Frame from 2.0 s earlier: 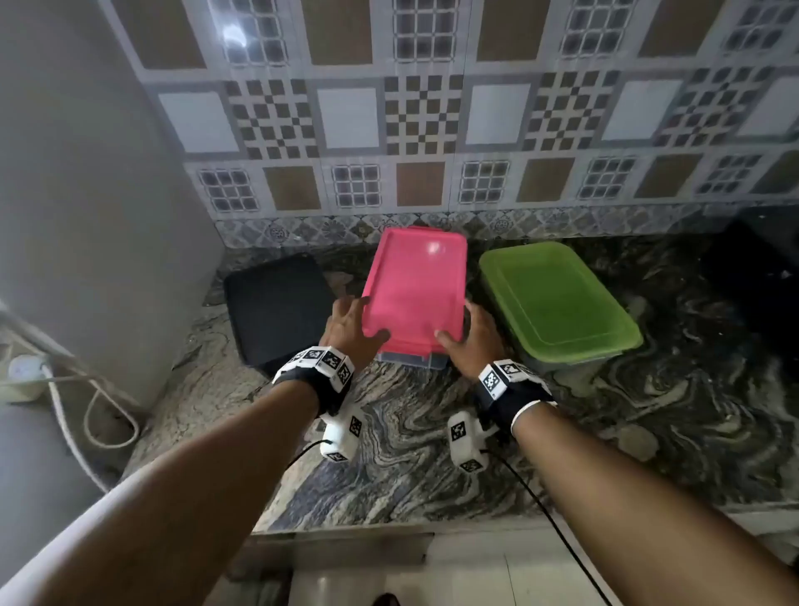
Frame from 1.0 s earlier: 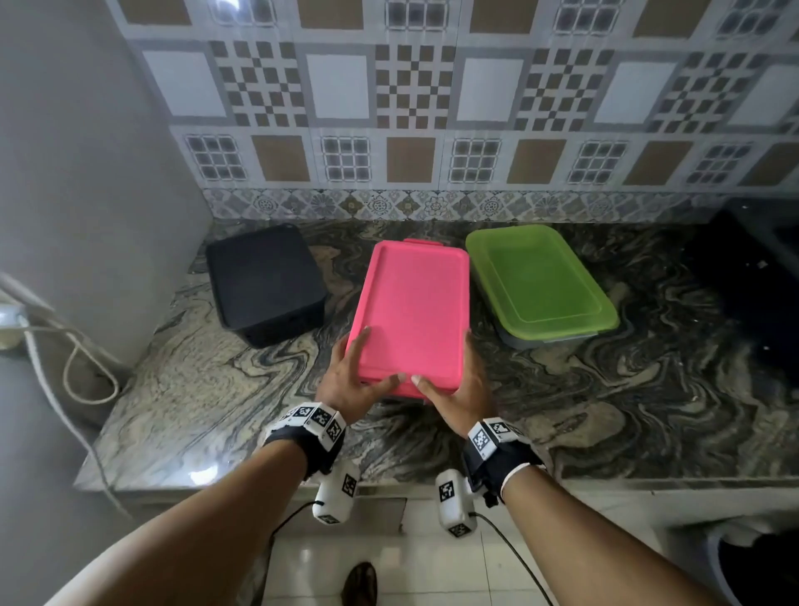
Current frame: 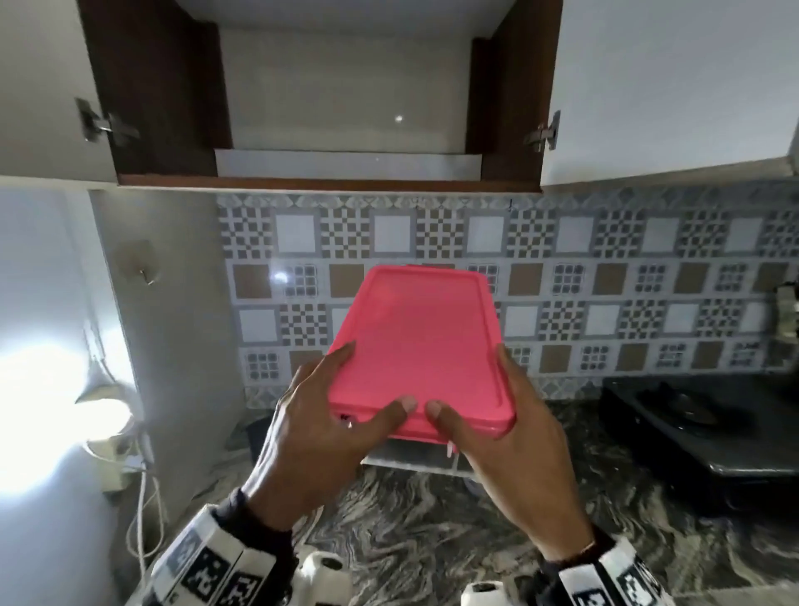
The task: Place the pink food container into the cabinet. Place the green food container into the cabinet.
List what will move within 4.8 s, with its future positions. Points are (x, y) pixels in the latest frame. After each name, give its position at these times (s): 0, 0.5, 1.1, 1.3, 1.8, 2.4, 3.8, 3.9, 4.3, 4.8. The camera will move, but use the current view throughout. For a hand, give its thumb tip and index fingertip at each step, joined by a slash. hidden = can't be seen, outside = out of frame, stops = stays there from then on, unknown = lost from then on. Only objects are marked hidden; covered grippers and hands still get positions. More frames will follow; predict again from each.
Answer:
pink-lidded clear food container: (422, 356) (416, 167) (416, 138) (423, 143) (435, 140) (438, 146) hidden hidden hidden hidden
green-lidded clear food container: (480, 427) (480, 427) (480, 427) (480, 427) (480, 427) (480, 427) (480, 427) (480, 427) (485, 434) (477, 446)
left hand: (407, 410)/(354, 338) (410, 139)/(342, 100) (404, 75)/(368, 129) (421, 72)/(372, 110) (421, 106)/(382, 102) (421, 136)/(387, 98) (458, 489)/(448, 469) (469, 478)/(456, 460) (487, 470)/(466, 446) (469, 488)/(447, 457)
right hand: (433, 414)/(485, 343) (454, 147)/(495, 138) (441, 83)/(470, 93) (450, 87)/(477, 101) (454, 93)/(487, 97) (464, 112)/(496, 110) (513, 479)/(526, 477) (517, 468)/(532, 465) (515, 453)/(535, 445) (493, 482)/(518, 461)

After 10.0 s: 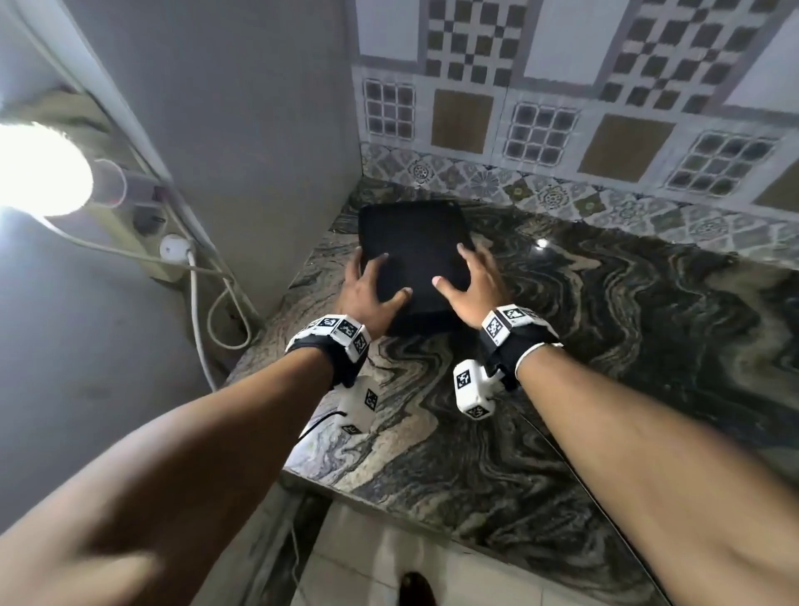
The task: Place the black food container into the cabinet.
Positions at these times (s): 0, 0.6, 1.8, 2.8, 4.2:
black lidded food container: (416, 262) (415, 326) hidden hidden hidden
left hand: (408, 291)/(386, 256) (399, 370)/(368, 322) unknown
right hand: (434, 280)/(458, 248) (436, 368)/(466, 329) unknown

